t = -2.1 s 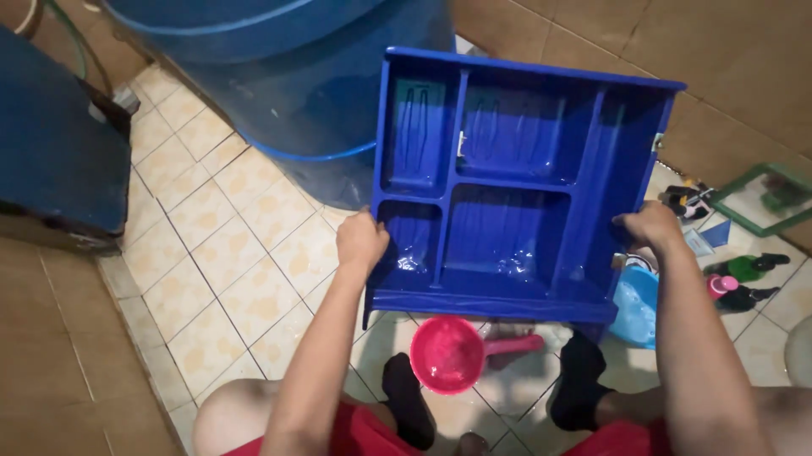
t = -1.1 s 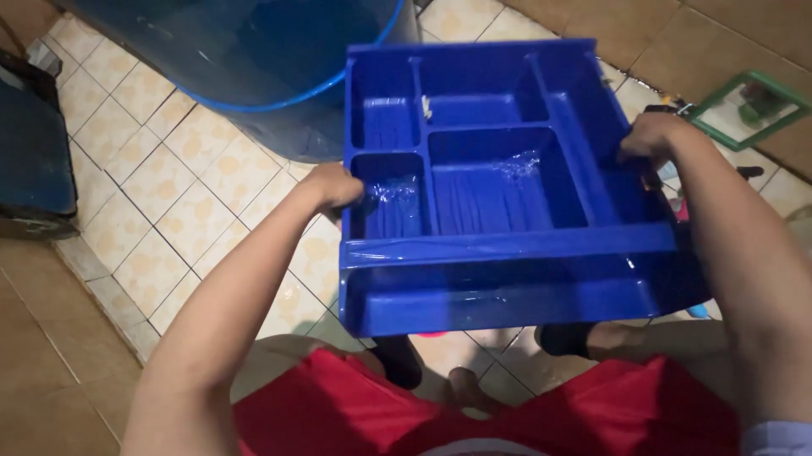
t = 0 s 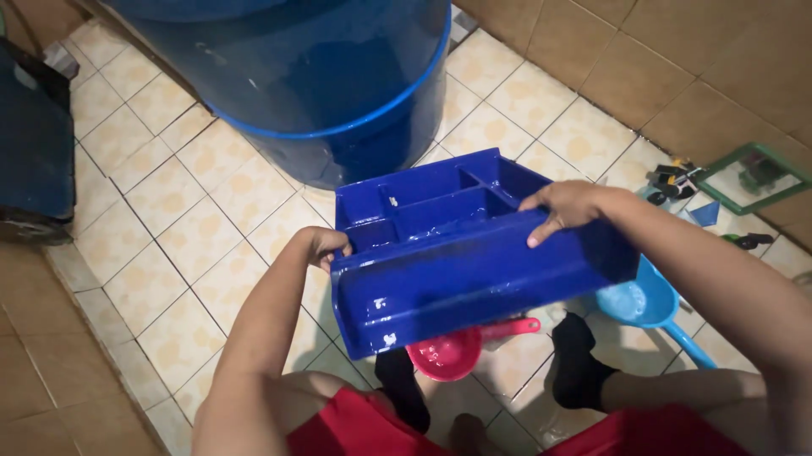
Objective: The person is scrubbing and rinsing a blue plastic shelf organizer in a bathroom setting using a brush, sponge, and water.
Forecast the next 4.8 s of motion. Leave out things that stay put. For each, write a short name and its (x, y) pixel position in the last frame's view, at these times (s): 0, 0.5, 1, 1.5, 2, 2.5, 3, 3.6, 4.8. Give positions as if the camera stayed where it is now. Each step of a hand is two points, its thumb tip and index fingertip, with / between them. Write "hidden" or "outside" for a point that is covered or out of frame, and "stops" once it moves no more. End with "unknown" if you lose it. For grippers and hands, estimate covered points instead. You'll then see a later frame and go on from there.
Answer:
blue plastic drawer organizer: (480, 260) (449, 209) (482, 218) (507, 192) (501, 185) (504, 175) (505, 168) (488, 168) (503, 154)
wooden scrub brush: hidden (522, 282) (522, 282) (514, 297) (621, 288) (614, 237) (601, 143) (610, 100) (408, 145)
left hand: (347, 254)/(346, 255) (297, 195)/(326, 217) (338, 251)/(334, 218) (373, 233)/(367, 214) (368, 223)/(368, 221) (370, 217)/(369, 213) (376, 207)/(369, 192) (376, 209)/(364, 185) (388, 212)/(364, 180)
right hand: (531, 244)/(520, 219) (500, 170)/(502, 147) (677, 208)/(688, 213) (514, 301)/(522, 295) (612, 285)/(630, 274) (598, 287)/(600, 284) (587, 156)/(620, 122) (592, 121)/(624, 88) (399, 184)/(396, 141)

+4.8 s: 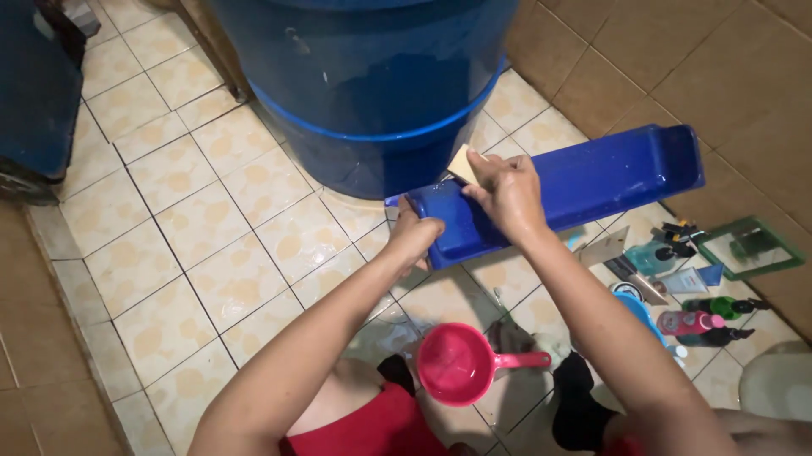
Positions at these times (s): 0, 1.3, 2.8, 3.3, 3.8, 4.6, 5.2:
wooden scrub brush: (467, 166) (464, 184) (462, 180) (439, 180) (543, 148) (525, 155) (565, 142)
left hand: (439, 226)/(414, 191) (458, 229)/(400, 193) (455, 226)/(392, 184) stops
right hand: (457, 201)/(464, 160) (478, 217)/(476, 188) (490, 203)/(480, 180) (476, 194)/(463, 172) (551, 150)/(547, 150) (538, 164)/(526, 153) (560, 163)/(560, 145)

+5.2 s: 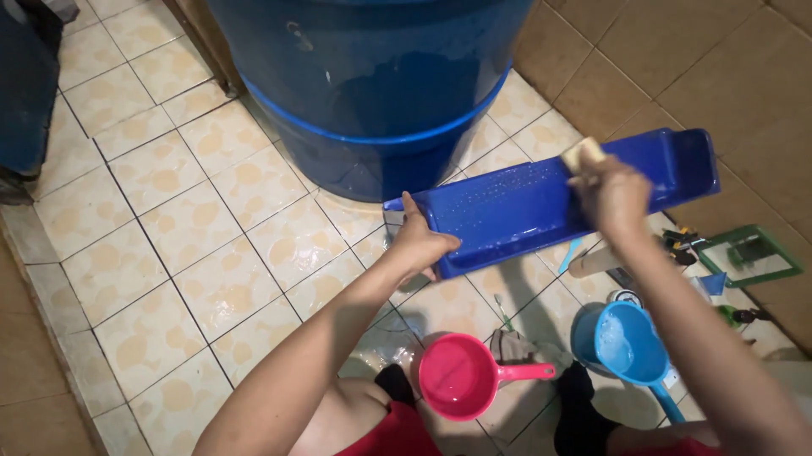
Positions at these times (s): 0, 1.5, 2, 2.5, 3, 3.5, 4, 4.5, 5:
blue plastic drawer organizer: (558, 203) (563, 197) (564, 196) (572, 192) (569, 189) (575, 193) (570, 189) stops
wooden scrub brush: (584, 158) (499, 217) (457, 238) (456, 236) (449, 208) (417, 179) (431, 182) (434, 183) (444, 190)
left hand: (457, 241)/(395, 195) (453, 248)/(392, 198) (452, 250)/(394, 198) (450, 248)/(392, 197) (441, 244)/(386, 194) (460, 249)/(400, 188) (453, 249)/(391, 189) (446, 243)/(392, 187) (447, 241)/(389, 186)
right hand: (570, 177)/(571, 158) (513, 234)/(493, 208) (475, 251)/(447, 234) (477, 249)/(444, 235) (460, 228)/(443, 202) (423, 195)/(421, 169) (435, 205)/(426, 182) (438, 205)/(427, 180) (446, 218)/(434, 190)

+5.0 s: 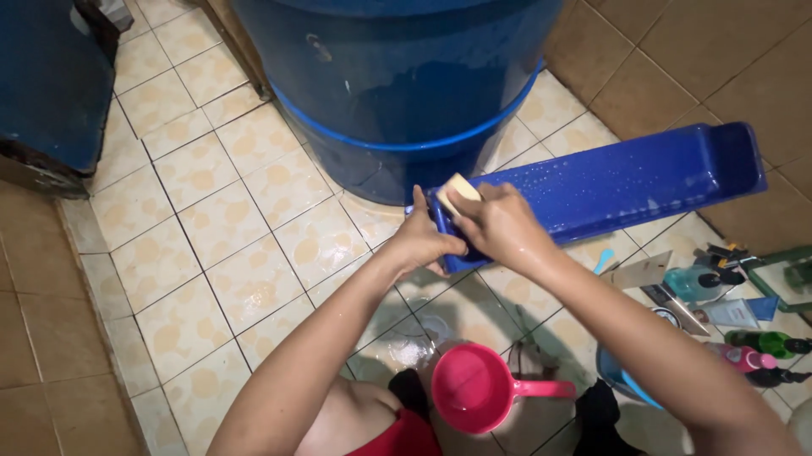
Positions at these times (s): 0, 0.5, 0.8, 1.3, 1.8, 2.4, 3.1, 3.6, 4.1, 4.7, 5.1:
blue plastic drawer organizer: (593, 193) (590, 195) (587, 196) (587, 196) (588, 192) (587, 197) (580, 197) (577, 200) (585, 198) stops
wooden scrub brush: (459, 196) (459, 194) (446, 183) (459, 188) (464, 193) (457, 184) (646, 138) (646, 140) (486, 203) (561, 152) (580, 172)
right hand: (461, 224)/(450, 196) (463, 226)/(450, 197) (454, 209)/(442, 182) (466, 216)/(453, 185) (471, 222)/(458, 195) (462, 213)/(452, 182) (642, 140)/(642, 143) (642, 156)/(635, 136) (510, 215)/(488, 190) (575, 169)/(562, 148) (585, 197)/(590, 159)

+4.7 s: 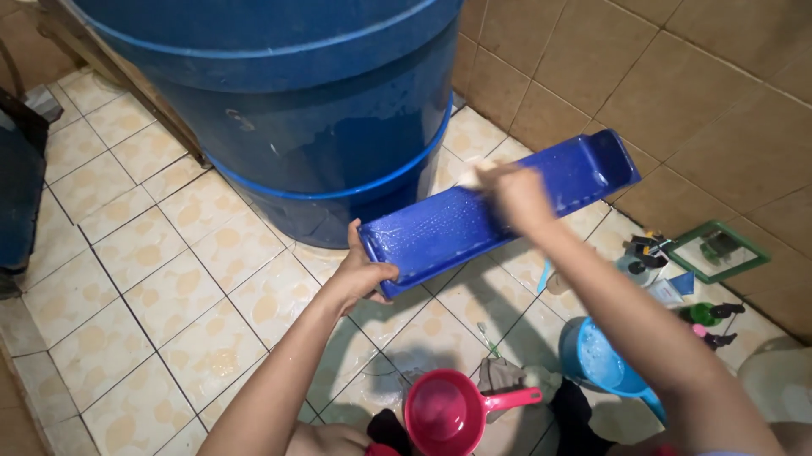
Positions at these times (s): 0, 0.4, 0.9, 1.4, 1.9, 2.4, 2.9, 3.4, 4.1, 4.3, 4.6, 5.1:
wooden scrub brush: (477, 177) (497, 192) (447, 200) (520, 174) (447, 205) (568, 148) (452, 197) (587, 139) (569, 160) (578, 139) (576, 158) (582, 159)
right hand: (491, 190)/(477, 174) (505, 214)/(503, 180) (457, 223)/(448, 195) (521, 197)/(527, 170) (455, 219)/(464, 199) (545, 167)/(565, 159) (453, 216)/(463, 199) (570, 150)/(592, 142) (562, 169)/(576, 160) (564, 153)/(583, 149) (564, 168)/(581, 155) (571, 169)/(587, 166)

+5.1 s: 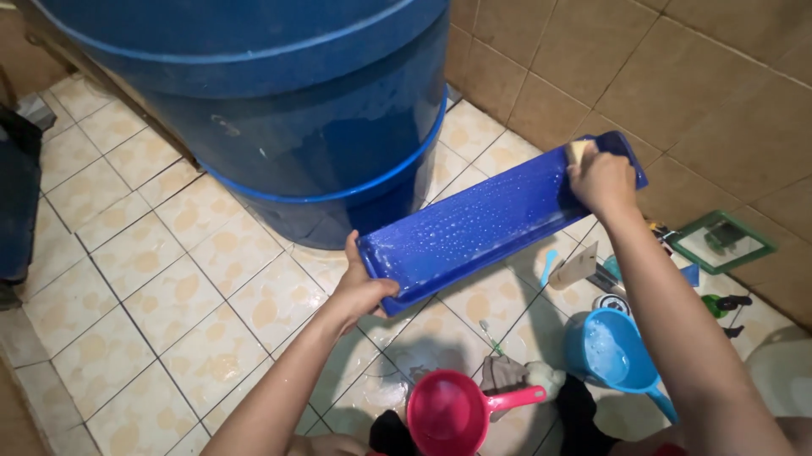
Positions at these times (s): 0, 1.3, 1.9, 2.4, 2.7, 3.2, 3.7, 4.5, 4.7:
wooden scrub brush: (581, 155) (535, 155) (572, 141) (441, 205) (569, 145) (426, 242) (468, 243) (497, 249) (454, 278)
right hand: (570, 165)/(587, 161) (522, 172)/(537, 163) (553, 162)/(569, 139) (449, 222)/(451, 192) (550, 166)/(570, 141) (438, 261)/(423, 225) (482, 256)/(461, 229) (508, 260)/(488, 247) (463, 286)/(443, 277)

